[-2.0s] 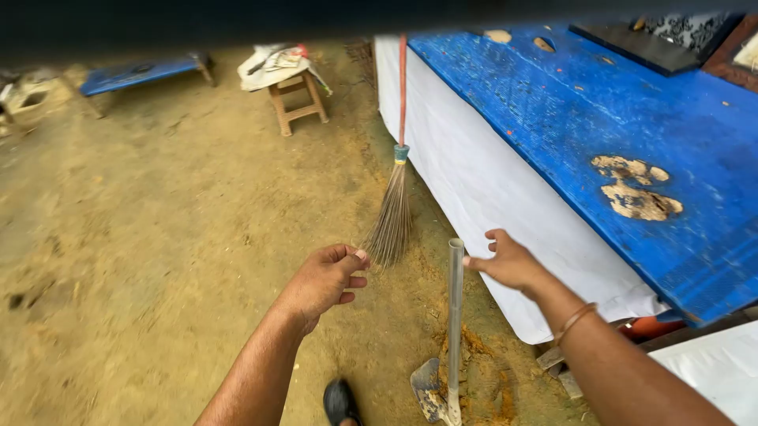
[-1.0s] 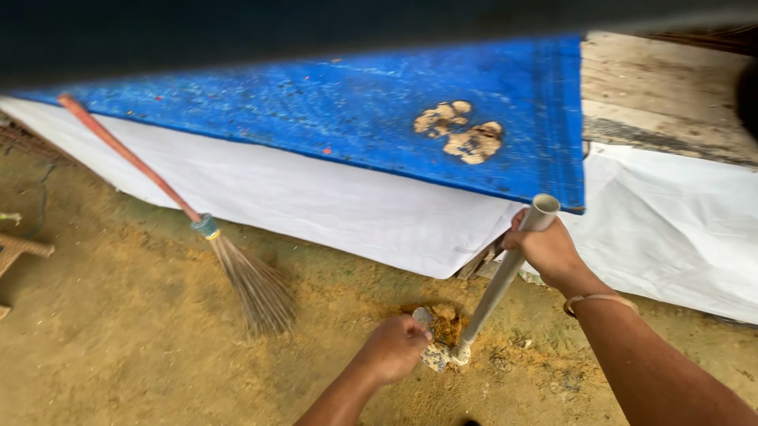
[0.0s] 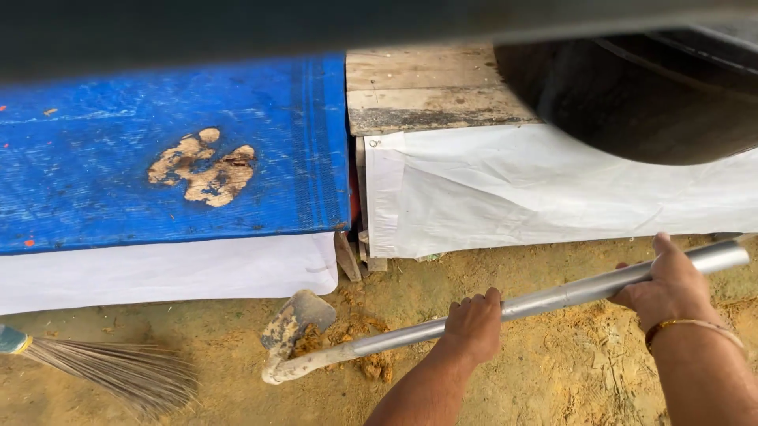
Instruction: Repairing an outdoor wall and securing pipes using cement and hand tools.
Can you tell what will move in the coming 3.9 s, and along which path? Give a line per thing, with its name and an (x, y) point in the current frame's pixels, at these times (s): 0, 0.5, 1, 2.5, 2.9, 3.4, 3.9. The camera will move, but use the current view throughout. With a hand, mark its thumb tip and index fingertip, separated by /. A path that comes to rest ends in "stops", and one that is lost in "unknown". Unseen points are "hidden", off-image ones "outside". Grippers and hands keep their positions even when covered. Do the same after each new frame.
hoe with a silver metal handle: (462, 323) (463, 331) (457, 323) outside (332, 420) (418, 362) (416, 400)
left hand: (486, 328)/(490, 308) (511, 337)/(507, 320) (511, 323)/(512, 310) outside/(316, 413) outside (428, 406)/(413, 398) outside/(428, 420)
right hand: (659, 239)/(648, 256) (682, 264)/(668, 272) (704, 234)/(680, 241) (363, 391)/(363, 380) (410, 362)/(412, 343) (476, 298)/(461, 276) (501, 322)/(498, 295)

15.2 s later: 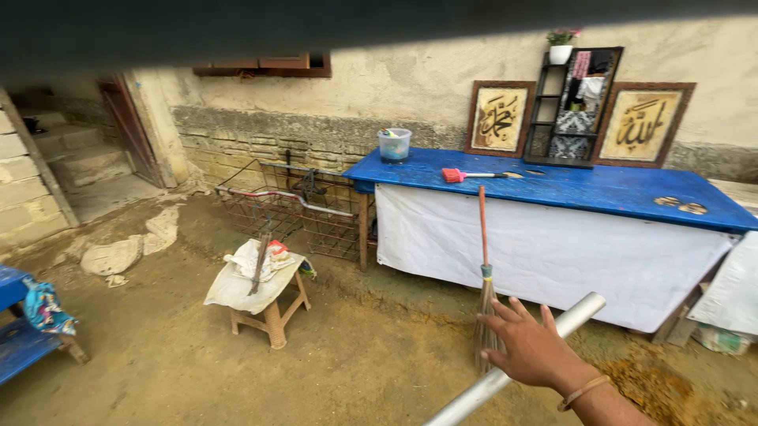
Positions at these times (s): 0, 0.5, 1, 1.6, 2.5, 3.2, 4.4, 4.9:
right hand: (488, 361)/(483, 323) outside outside outside outside unknown

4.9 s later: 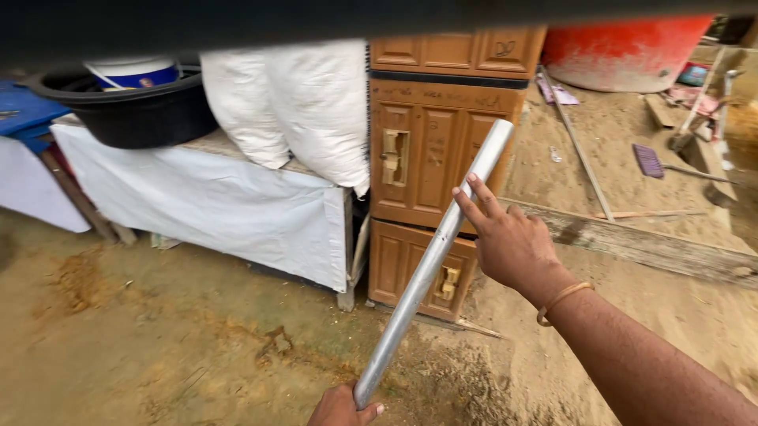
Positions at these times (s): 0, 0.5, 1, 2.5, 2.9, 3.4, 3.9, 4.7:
hoe with a silver metal handle: (420, 282) (298, 266) (119, 291) outside outside outside outside outside
left hand: (377, 408)/(361, 394) (307, 397)/(288, 391) (191, 407)/(172, 414) outside outside outside outside outside
right hand: (491, 242)/(461, 191) (305, 204)/(328, 158) (221, 286)/(228, 270) outside outside outside outside outside

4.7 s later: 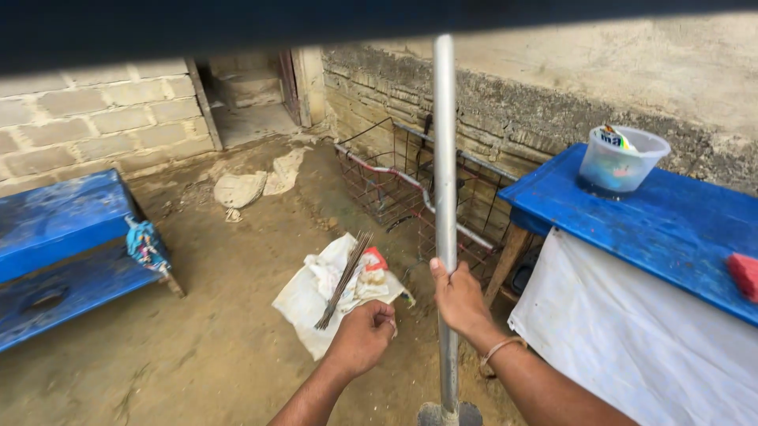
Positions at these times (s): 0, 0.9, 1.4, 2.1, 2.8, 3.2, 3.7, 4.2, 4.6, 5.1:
hoe with a silver metal handle: (447, 254) (413, 216) (282, 181) (4, 183) outside outside outside outside outside outside
left hand: (390, 324)/(391, 315) (403, 273)/(406, 271) (310, 262)/(312, 262) (42, 259)/(35, 263) outside outside outside outside outside outside
right hand: (437, 257)/(447, 278) (409, 222)/(423, 242) (274, 184)/(299, 208) outside/(36, 211) outside outside outside outside outside outside

